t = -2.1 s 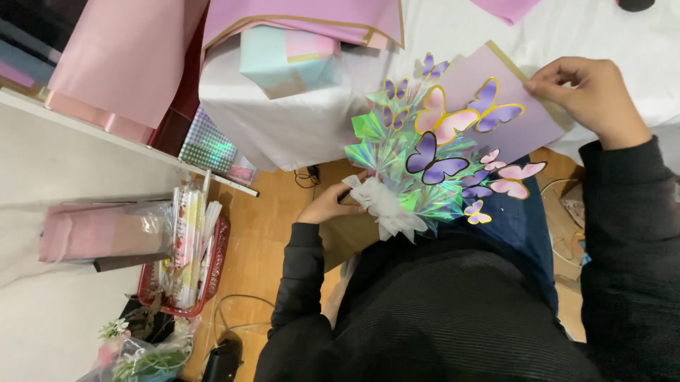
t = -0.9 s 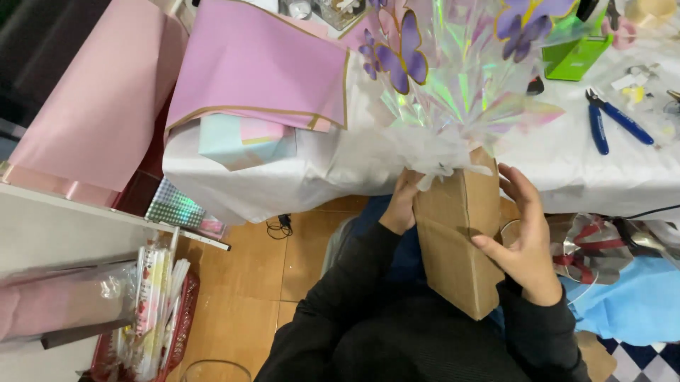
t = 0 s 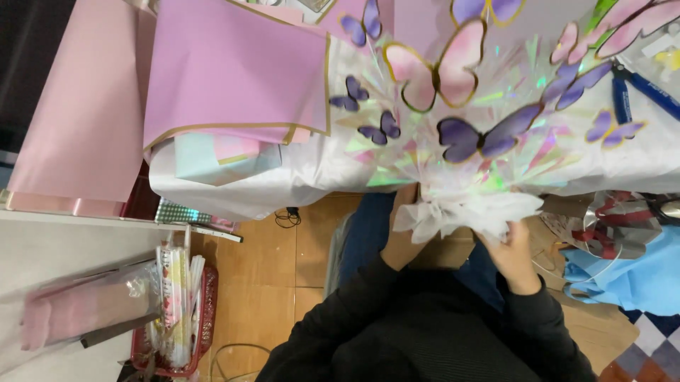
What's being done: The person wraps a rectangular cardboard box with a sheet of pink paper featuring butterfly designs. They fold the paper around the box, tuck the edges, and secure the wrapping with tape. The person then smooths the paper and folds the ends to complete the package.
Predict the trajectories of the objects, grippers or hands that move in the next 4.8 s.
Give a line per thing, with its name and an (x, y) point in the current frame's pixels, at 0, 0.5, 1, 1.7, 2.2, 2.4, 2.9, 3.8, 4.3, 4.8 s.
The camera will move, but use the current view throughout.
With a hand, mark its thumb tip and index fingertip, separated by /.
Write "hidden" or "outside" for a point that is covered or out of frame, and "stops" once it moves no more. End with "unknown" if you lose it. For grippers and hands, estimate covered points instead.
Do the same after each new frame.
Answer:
butterfly bouquet on cardboard box base: (465, 207) (457, 207) (466, 202) (557, 223) (540, 241) (537, 241) (528, 236) (546, 210) (486, 20) outside
left hand: (444, 224)/(435, 189) (426, 240)/(413, 192) (394, 179)/(407, 158) (419, 78)/(409, 63) (458, 85)/(451, 85) (460, 81)/(454, 82) (440, 79)/(445, 71) (410, 61)/(420, 54) (289, 79)/(266, 64) (402, 149)/(403, 145)
right hand: (476, 228)/(495, 195) (472, 222)/(486, 193) (478, 225)/(484, 202) (587, 248)/(579, 235) (565, 275)/(563, 249) (563, 273)/(564, 253) (554, 262)/(556, 243) (593, 231)/(590, 199) (530, 22)/(522, 24) outside

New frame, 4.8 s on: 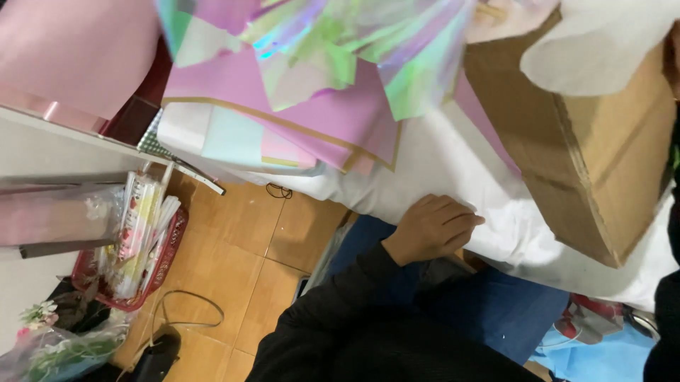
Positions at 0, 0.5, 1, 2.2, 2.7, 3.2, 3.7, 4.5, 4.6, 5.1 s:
butterfly bouquet on cardboard box base: (563, 42) (449, 69) (394, 66) (400, 42) stops
pink gold-edged paper sheet: (483, 122) (483, 122) (483, 122) (483, 122) (538, 85) (558, 71) (651, 88) (633, 153) (633, 153) (626, 172)
left hand: (477, 225)/(480, 222) (409, 207)/(413, 183) (432, 223)/(421, 177) (460, 240)/(444, 236) (454, 344)/(458, 313) (484, 272)/(486, 272) (559, 241)/(580, 208) (568, 301)/(581, 291) (579, 269)/(606, 245) (588, 292)/(608, 259)
right hand: (629, 12)/(602, 16) (483, 70)/(469, 85) (441, 65)/(430, 72) outside (637, 132)/(627, 123) (636, 100)/(651, 97) outside (627, 262)/(643, 253) (677, 286)/outside (578, 266)/(588, 250)

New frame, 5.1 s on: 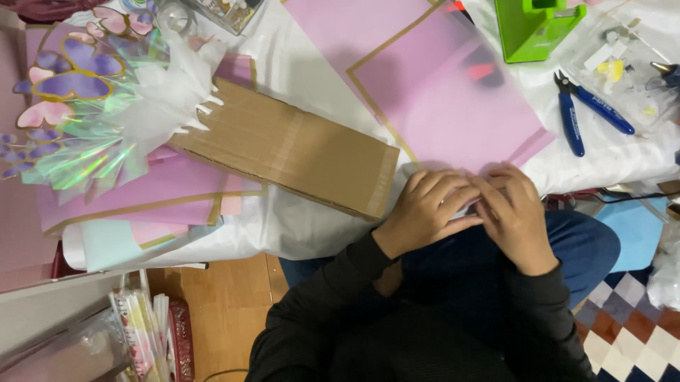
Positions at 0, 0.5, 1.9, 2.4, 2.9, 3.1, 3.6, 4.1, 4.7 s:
pink gold-edged paper sheet: (452, 101) (462, 119) (510, 126) (539, 145) (550, 159) (546, 160) (544, 131) (446, 116) (435, 112)
left hand: (481, 220)/(480, 183) (455, 215)/(442, 149) (458, 168)/(459, 154) (461, 175)/(445, 170) (463, 161)/(447, 150) (459, 157)/(441, 139) (446, 93)/(415, 73) (472, 130)/(434, 93) (451, 127)/(437, 98)
right hand: (475, 196)/(469, 180) (510, 196)/(502, 183) (575, 197)/(554, 195) (625, 195)/(616, 205) (626, 203)/(626, 207) (615, 214)/(629, 195) (581, 205)/(583, 208) (482, 181)/(478, 190) (474, 193)/(486, 154)

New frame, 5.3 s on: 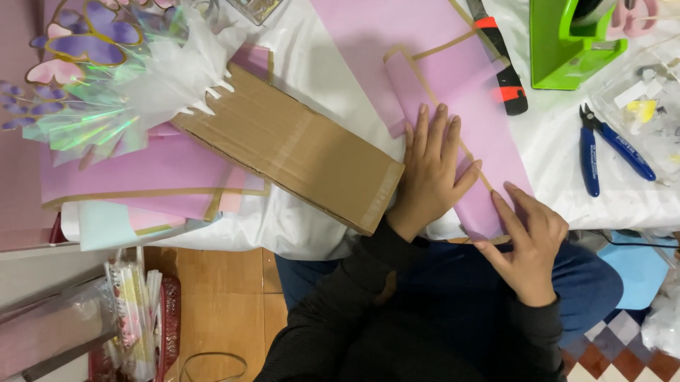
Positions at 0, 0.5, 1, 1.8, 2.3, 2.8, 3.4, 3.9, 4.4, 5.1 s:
pink gold-edged paper sheet: (459, 138) (466, 137) (470, 135) (478, 138) (474, 141) (465, 144) (440, 137) (438, 127) (435, 128) (441, 135)
pink gold-edged paper sheet: (377, 27) (377, 27) (377, 27) (377, 27) (377, 27) (377, 27) (398, 26) outside (523, 19) (553, 73)
left hand: (477, 162)/(458, 121) (488, 165)/(467, 120) (496, 117)/(454, 81) (505, 180)/(506, 151) (499, 195)/(487, 164) (501, 223)/(482, 169) (487, 205)/(461, 162) (474, 194)/(464, 162) (488, 204)/(463, 151) (419, 244)/(427, 229)
right hand: (474, 239)/(495, 194) (489, 233)/(502, 201) (478, 231)/(489, 207) (475, 240)/(493, 210) (504, 226)/(516, 198) (533, 208)/(558, 160) (488, 66)/(520, 53) outside outside (464, 176)/(466, 131)

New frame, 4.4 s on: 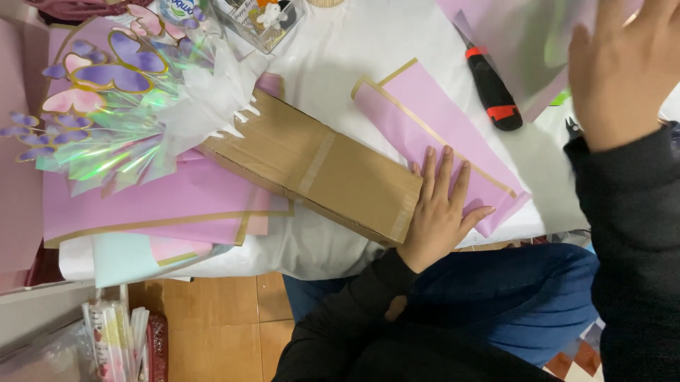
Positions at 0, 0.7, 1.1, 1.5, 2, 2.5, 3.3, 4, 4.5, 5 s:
pink gold-edged paper sheet: (438, 143) (443, 149) (443, 150) (443, 150) (444, 148) (458, 158) (471, 162) (468, 158) (468, 149) (469, 148)
pink gold-edged paper sheet: (521, 48) (553, 93) stops
left hand: (494, 209)/(468, 162) (431, 252)/(439, 236) (444, 254)/(450, 252) (437, 251)/(447, 241) (434, 261)/(451, 245) (504, 279)/(533, 207) (562, 233)/(531, 163) (518, 175)/(470, 128) (497, 153)/(454, 114) (508, 182)/(470, 143)
right hand: (600, 29)/outside (469, 185)/(468, 144) (490, 242)/(526, 212) (496, 241)/(507, 225) (464, 235)/(464, 224) (498, 236)/(499, 228) (529, 218)/(524, 232) (498, 228)/(509, 209) (485, 236)/(501, 213) (487, 232)/(500, 206)

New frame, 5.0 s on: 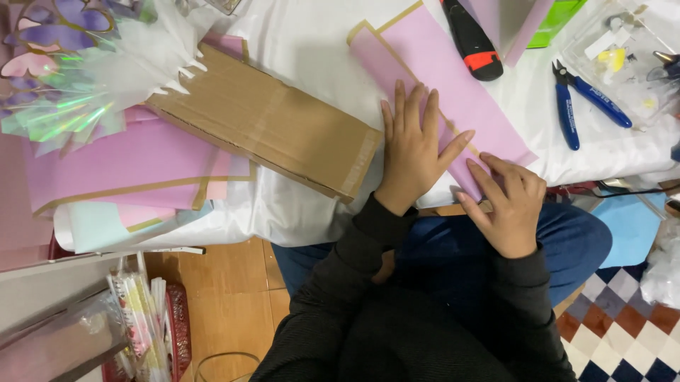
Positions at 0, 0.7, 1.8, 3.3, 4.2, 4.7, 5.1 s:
pink gold-edged paper sheet: (441, 101) (440, 106) (431, 110) (427, 107) (433, 110) stops
left hand: (476, 134)/(435, 94) (461, 141)/(437, 103) (452, 134)/(432, 98) stops
right hand: (458, 190)/(470, 161) (470, 198)/(480, 172) (451, 189)/(465, 146) (456, 187)/(467, 143) (493, 185)/(486, 175) (490, 190)/(480, 176) (603, 172)/(584, 159)

